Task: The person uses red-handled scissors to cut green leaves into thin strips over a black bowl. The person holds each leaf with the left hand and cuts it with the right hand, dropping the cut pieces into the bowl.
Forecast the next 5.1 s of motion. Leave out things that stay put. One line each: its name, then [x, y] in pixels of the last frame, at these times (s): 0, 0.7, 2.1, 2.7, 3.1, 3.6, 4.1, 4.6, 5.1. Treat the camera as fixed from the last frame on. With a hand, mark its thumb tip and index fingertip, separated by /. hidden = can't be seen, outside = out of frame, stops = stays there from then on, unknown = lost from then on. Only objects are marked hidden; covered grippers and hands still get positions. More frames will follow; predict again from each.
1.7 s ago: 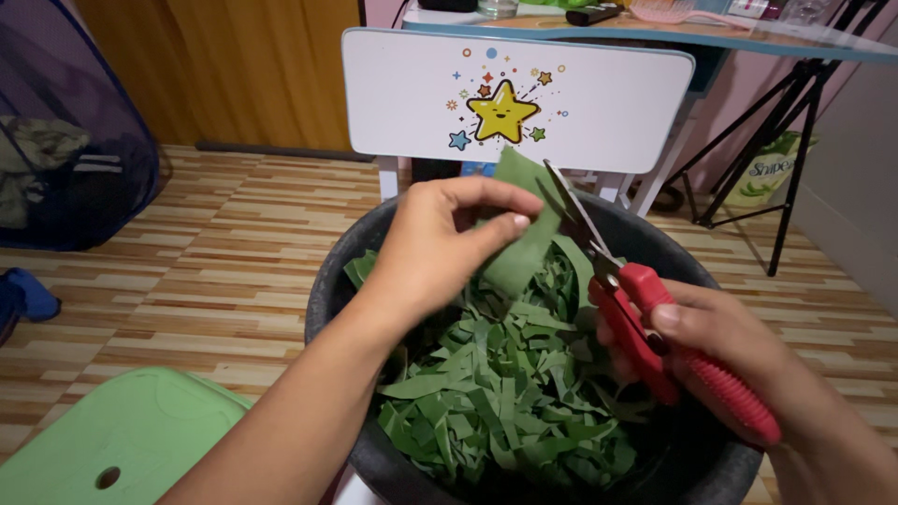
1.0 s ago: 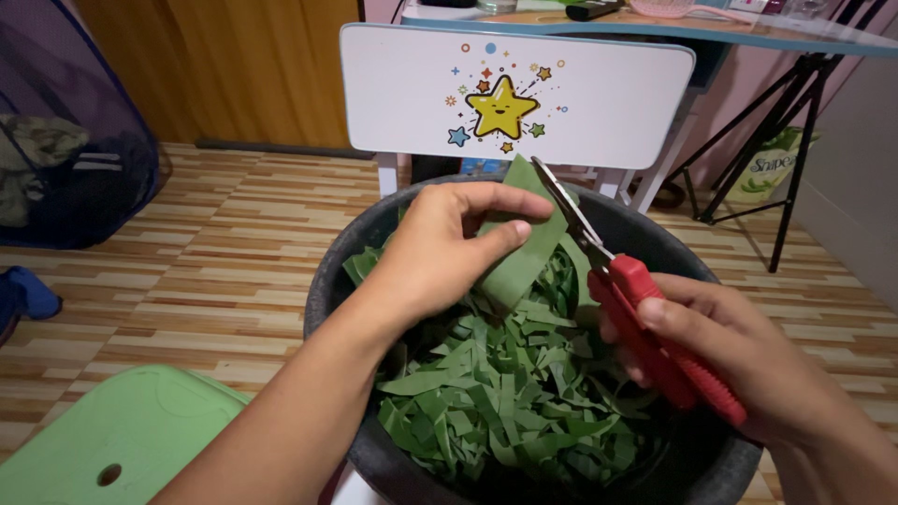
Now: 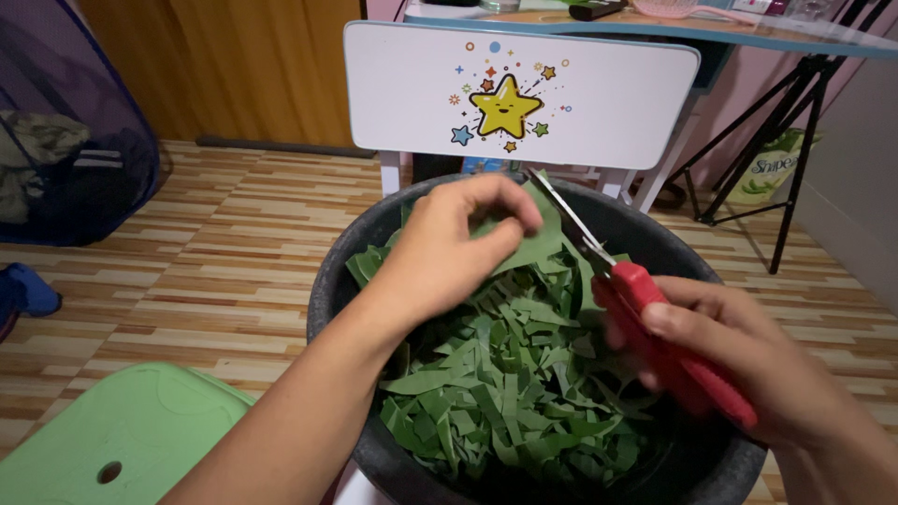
green leaf piece: [533, 230] [519, 227] [514, 238] [508, 229] [514, 237] [510, 249] [512, 258] [500, 230] [530, 219]
left hand: [518, 228]/[531, 223] [511, 229]/[492, 164] [518, 213]/[479, 141] [512, 204]/[466, 137] [522, 207]/[483, 137] [519, 215]/[471, 142] [524, 226]/[480, 145] [490, 199]/[504, 190] [518, 223]/[517, 190]
right hand: [650, 308]/[618, 312] [651, 318]/[619, 328] [648, 316]/[615, 315] [659, 317]/[615, 315] [652, 316]/[618, 319] [646, 320]/[616, 323] [641, 324]/[614, 325] [662, 306]/[619, 311] [658, 313]/[615, 310]

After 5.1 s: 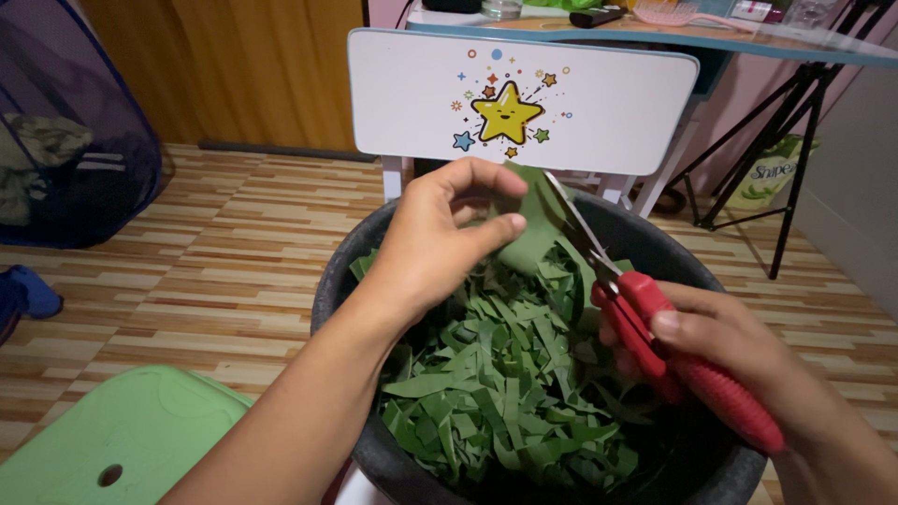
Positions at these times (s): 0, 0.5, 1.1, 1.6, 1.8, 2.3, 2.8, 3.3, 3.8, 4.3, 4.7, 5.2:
red-handled scissors: [637, 309] [638, 295] [638, 298] [637, 297] [638, 295] [646, 288] [642, 309] [632, 300] [640, 308] [633, 299] [637, 292] [637, 312]
green leaf piece: [533, 220] [541, 207] [523, 188] [521, 204] [519, 199] [521, 197] [549, 213] [534, 208] [537, 188] [540, 197] [547, 201] [552, 227]
left hand: [522, 224]/[520, 191] [536, 234]/[547, 187] [502, 204]/[521, 188] [515, 208]/[513, 158] [501, 198]/[468, 162] [500, 194]/[510, 170] [534, 225]/[532, 209] [502, 199]/[530, 183] [523, 205]/[524, 186] [526, 211]/[529, 187] [526, 220]/[526, 205] [532, 228]/[547, 213]
right hand: [661, 315]/[618, 312] [656, 308]/[626, 309] [657, 311]/[626, 315] [655, 309]/[626, 315] [656, 307]/[627, 312] [666, 301]/[632, 298] [669, 307]/[620, 318] [650, 309]/[620, 312] [665, 314]/[624, 316] [650, 314]/[620, 310] [651, 309]/[629, 304] [669, 318]/[622, 319]

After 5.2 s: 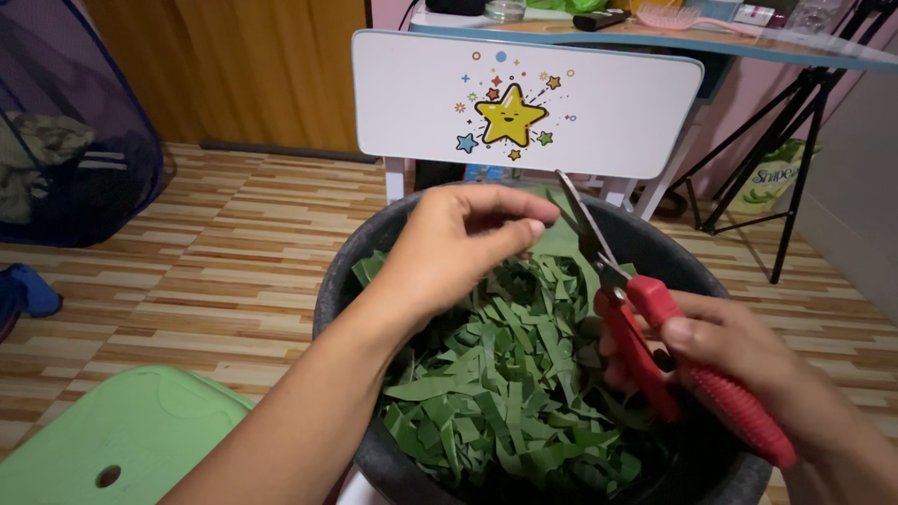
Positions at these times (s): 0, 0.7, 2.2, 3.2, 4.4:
green leaf piece: [556, 230] [523, 200] [512, 192] [508, 202] [522, 223]
left hand: [536, 231]/[550, 216] [510, 204]/[492, 176] [517, 207]/[494, 160] [507, 203]/[474, 147] [519, 216]/[479, 140]
right hand: [672, 322]/[625, 322] [645, 316]/[621, 313] [662, 315]/[621, 321] [642, 323]/[620, 324] [665, 328]/[619, 324]

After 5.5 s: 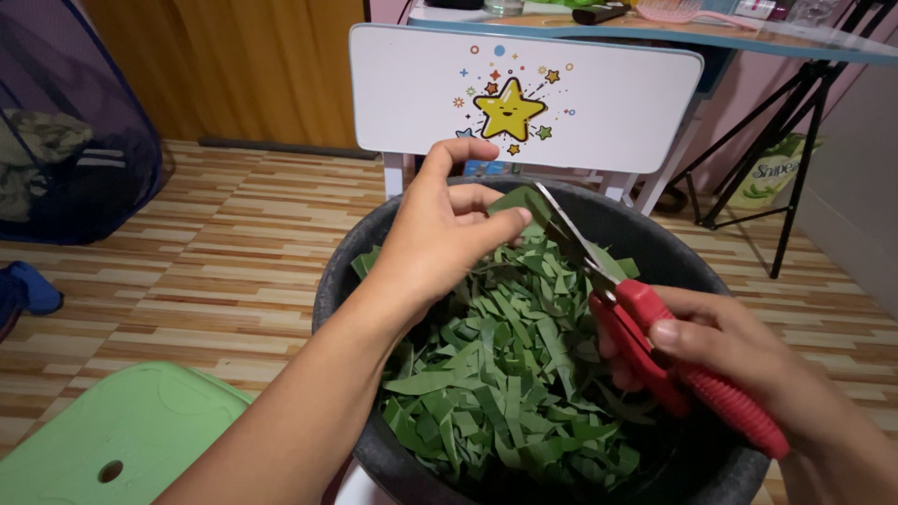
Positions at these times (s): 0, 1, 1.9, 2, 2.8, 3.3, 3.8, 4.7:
left hand: [523, 217]/[494, 156] [525, 223]/[491, 165] [528, 221]/[490, 179] [526, 220]/[490, 183] [511, 199]/[507, 175] [528, 217]/[503, 187] [524, 217]/[499, 178] [518, 206]/[487, 170]

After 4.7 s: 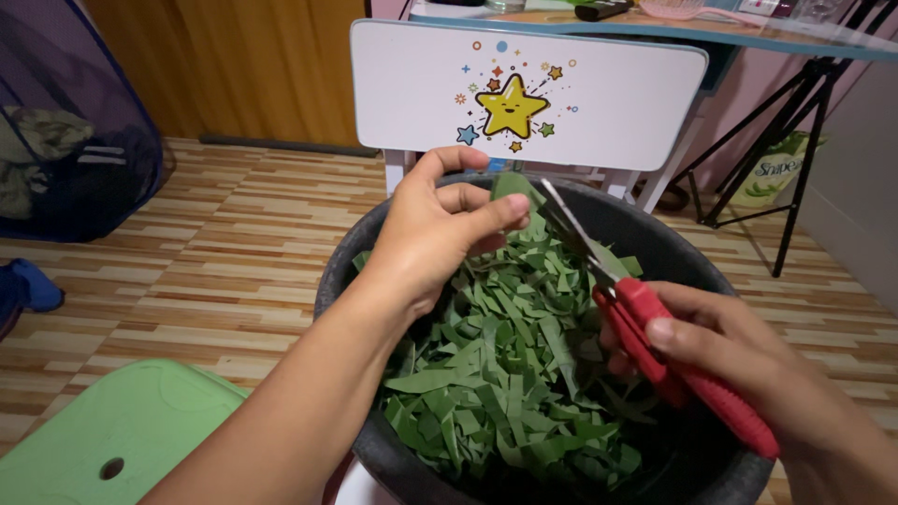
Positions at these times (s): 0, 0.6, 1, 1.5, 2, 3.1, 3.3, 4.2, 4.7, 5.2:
red-handled scissors: [633, 314] [622, 306] [632, 316] [630, 317] [636, 310] [674, 278] [696, 263] [650, 302] [640, 317] [629, 315]
green leaf piece: [514, 191] [517, 201] [506, 192] [522, 224] [510, 195] [527, 225] hidden hidden hidden hidden
long green leaf piece: [606, 262] [606, 262] [606, 262] [606, 262] [606, 262] [606, 262] [606, 262] [522, 215] [547, 218] [550, 217]
left hand: [518, 204]/[487, 167] [527, 213]/[503, 177] [520, 203]/[510, 172] [538, 245]/[505, 172] [518, 204]/[507, 174] [524, 237]/[521, 203] [572, 282]/[581, 255] [503, 192]/[520, 138] [502, 241]/[556, 165] [499, 246]/[553, 173]
right hand: [653, 323]/[622, 313] [637, 331]/[618, 315] [652, 326]/[624, 315] [649, 335]/[623, 326] [655, 318]/[625, 311] [708, 278]/[637, 274] [734, 261]/[669, 257] [673, 303]/[625, 304] [671, 321]/[621, 331] [650, 323]/[618, 329]

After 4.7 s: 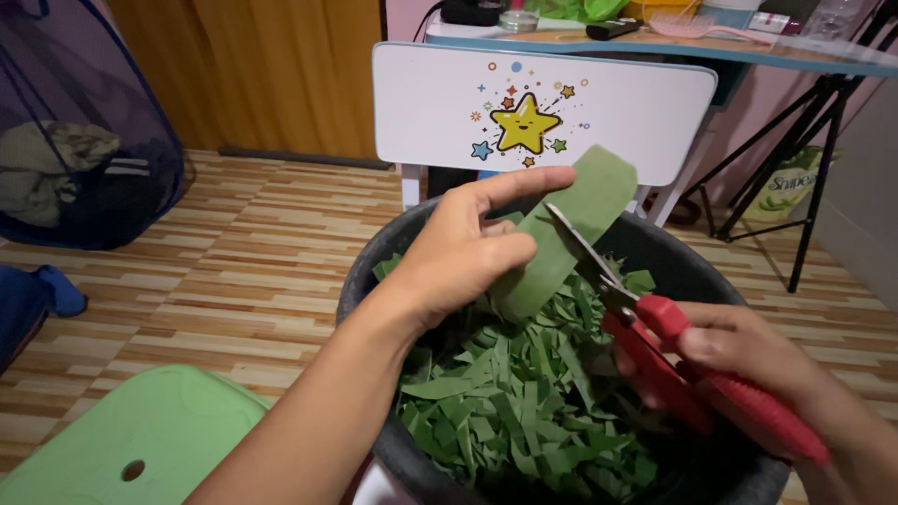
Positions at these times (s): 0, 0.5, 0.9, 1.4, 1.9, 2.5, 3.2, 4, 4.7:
long green leaf piece: [565, 231] [569, 230] [553, 190] [558, 204] [534, 209] [518, 190] [540, 218] [543, 217] [520, 210]
left hand: [518, 253]/[570, 180] [514, 258]/[568, 187] [521, 205]/[533, 168] [529, 229]/[542, 190] [525, 209]/[505, 188] [507, 192]/[524, 158] [544, 229]/[550, 189] [537, 224]/[501, 182] [521, 207]/[513, 176]
right hand: [686, 333]/[635, 344] [665, 336]/[632, 342] [676, 332]/[644, 340] [692, 317]/[639, 319] [689, 319]/[645, 331] [683, 318]/[642, 327] [667, 322]/[641, 326] [669, 324]/[644, 322] [671, 323]/[634, 327]

